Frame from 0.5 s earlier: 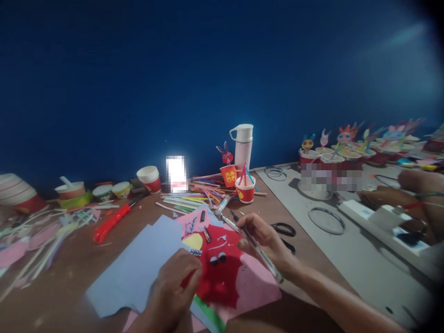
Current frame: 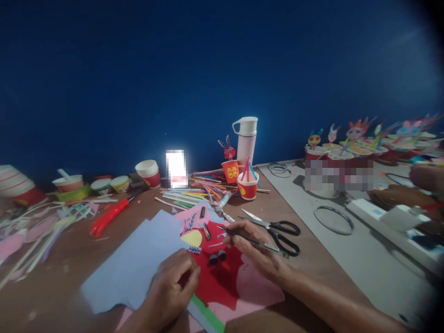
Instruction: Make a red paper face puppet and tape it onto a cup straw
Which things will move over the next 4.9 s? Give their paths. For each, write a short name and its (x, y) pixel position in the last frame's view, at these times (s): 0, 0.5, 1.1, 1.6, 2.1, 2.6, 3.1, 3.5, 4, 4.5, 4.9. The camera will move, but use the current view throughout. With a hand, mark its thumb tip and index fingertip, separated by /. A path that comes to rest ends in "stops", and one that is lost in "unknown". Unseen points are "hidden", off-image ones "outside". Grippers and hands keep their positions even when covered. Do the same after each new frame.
black and clear pen: (255, 242) (254, 237) (259, 253) (259, 254) (255, 255) (254, 257) (249, 263) (247, 259) (241, 251) (243, 246) (252, 247)
left hand: (193, 268)/(191, 283) (204, 281)/(206, 288) (211, 297)/(207, 304) (212, 298)/(207, 303) (201, 275)/(200, 289) (193, 261)/(190, 279) (191, 257)/(196, 260) (162, 240)/(168, 253) (174, 249)/(171, 261) (176, 248)/(172, 264) (165, 268)/(158, 287)
right hand: (236, 237)/(231, 231) (234, 242)/(238, 248) (239, 256)/(239, 256) (237, 257)/(238, 260) (238, 253)/(233, 245) (238, 250)/(227, 243) (237, 256)/(229, 255) (237, 255)/(228, 251) (238, 246)/(227, 243) (241, 242)/(230, 237) (251, 239)/(236, 236)

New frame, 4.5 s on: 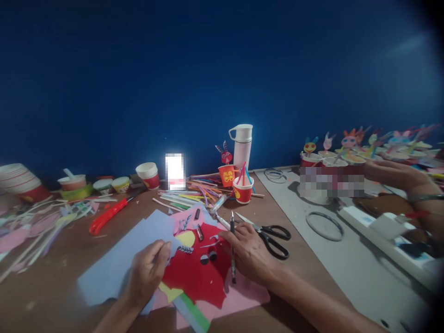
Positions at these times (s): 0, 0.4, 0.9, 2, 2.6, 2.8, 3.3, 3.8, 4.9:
black and clear pen: (233, 248) (238, 260) (233, 267) (215, 259) stops
black-handled scissors: (262, 231) (262, 231) (262, 231) (262, 231) (262, 231) (261, 230) (260, 231) hidden (215, 265)
white paper sheet with jagged edge: (147, 233) (147, 233) (147, 233) (142, 258) (145, 259) (143, 257) (144, 254) (141, 254) (162, 200)
left hand: (169, 247)/(164, 262) (157, 264)/(149, 282) (121, 292)/(122, 280) (125, 294)/(130, 256) (122, 256)/(119, 251) (123, 257)/(118, 257) (123, 256)/(120, 254) (116, 253)/(110, 259) (166, 228)/(162, 230)
right hand: (231, 244)/(221, 238) (241, 241)/(227, 238) (247, 247)/(230, 246) (266, 237)/(262, 228) (275, 235)/(266, 226) stops

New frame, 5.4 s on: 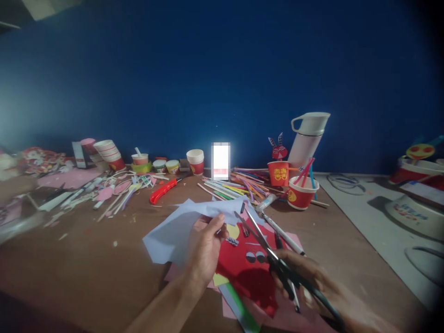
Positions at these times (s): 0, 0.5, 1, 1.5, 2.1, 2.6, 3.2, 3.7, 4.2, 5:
black-handled scissors: (275, 259) (271, 262) (269, 264) (265, 261) (268, 261) stops
white paper sheet with jagged edge: (212, 209) (214, 210) (220, 215) (222, 213) (224, 214) (224, 213) (225, 212) (226, 212) stops
left hand: (226, 215)/(219, 219) (224, 217)/(221, 218) (240, 224)/(233, 218) (240, 226)/(232, 214) (239, 227)/(231, 215) (241, 226)/(233, 216) (242, 227)/(232, 217) (242, 227)/(232, 216) (241, 228)/(234, 215) (240, 230)/(237, 225)
right hand: (301, 294)/(266, 261) (303, 307)/(266, 271) (295, 305)/(262, 276) (291, 304)/(258, 273) (290, 302)/(256, 267) (292, 304)/(254, 268) (289, 298)/(260, 267) (287, 299)/(264, 274) (287, 296)/(263, 272) (285, 296)/(266, 277)

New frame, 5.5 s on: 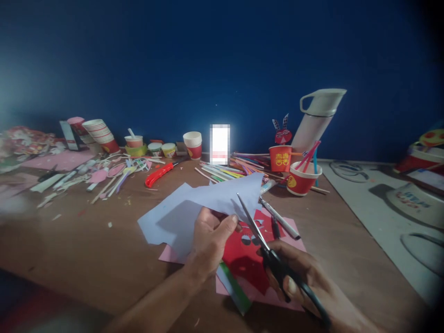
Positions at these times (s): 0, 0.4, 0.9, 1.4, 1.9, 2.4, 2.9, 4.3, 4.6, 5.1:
white paper sheet with jagged edge: (228, 196) (229, 197) (230, 196) (230, 197) (232, 201) (234, 202) (236, 200) stops
left hand: (237, 214)/(232, 210) (238, 215)/(232, 211) (238, 217)/(230, 209) (238, 217)/(232, 209) (240, 218)/(234, 207) (245, 220)/(232, 200) (242, 220)/(234, 199) (234, 215)/(216, 191) (236, 216)/(226, 198) (235, 218)/(230, 195)
right hand: (280, 280)/(262, 265) (279, 277)/(262, 263) (281, 279)/(264, 268) (281, 281)/(262, 265) (276, 278)/(261, 261) (268, 278)/(256, 255) (271, 281)/(257, 259) (269, 275)/(257, 256) (269, 280)/(256, 258) (269, 282)/(254, 261)

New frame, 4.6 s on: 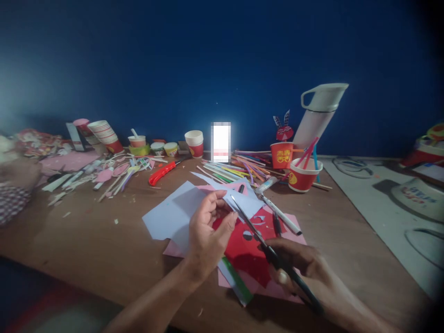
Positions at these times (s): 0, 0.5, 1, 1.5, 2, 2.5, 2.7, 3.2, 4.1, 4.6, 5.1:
black-handled scissors: (266, 246) (265, 248) (265, 252) (264, 250) (264, 251) (265, 251) (265, 251) (267, 252) (271, 253) (273, 253) (300, 218)
white paper sheet with jagged edge: (241, 195) (238, 196) (242, 202) (242, 198) (242, 198) (242, 198) (242, 198) (243, 199) (245, 202) (246, 204) (232, 193)
left hand: (236, 211)/(226, 194) (235, 213)/(230, 192) (238, 220)/(233, 191) (238, 218)/(232, 191) (239, 220)/(232, 191) (240, 221)/(232, 191) (240, 221)/(233, 192) (238, 223)/(235, 194) (239, 229)/(238, 195) (239, 229)/(237, 196) (230, 212)/(219, 184)
right hand: (268, 272)/(257, 252) (269, 274)/(255, 255) (272, 283)/(256, 264) (268, 279)/(255, 259) (270, 280)/(255, 260) (270, 275)/(255, 259) (272, 276)/(255, 259) (272, 275)/(257, 255) (278, 277)/(264, 267) (281, 276)/(269, 268) (302, 229)/(292, 219)

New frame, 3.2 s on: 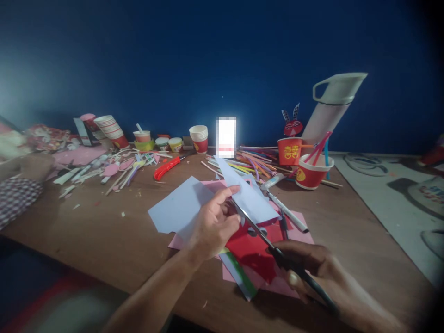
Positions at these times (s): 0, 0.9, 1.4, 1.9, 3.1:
black-handled scissors: (273, 249) (277, 249) (279, 249) (308, 216) (310, 218)
white paper sheet with jagged edge: (249, 194) (250, 198) (252, 199) (238, 188) (232, 184)
left hand: (243, 218)/(240, 189) (245, 224)/(243, 191) (244, 225)/(243, 192) (235, 207)/(224, 179) (232, 202)/(221, 181)
right hand: (278, 271)/(262, 251) (284, 274)/(270, 263) (288, 273)/(274, 265) (310, 227)/(299, 216) (320, 221)/(314, 222)

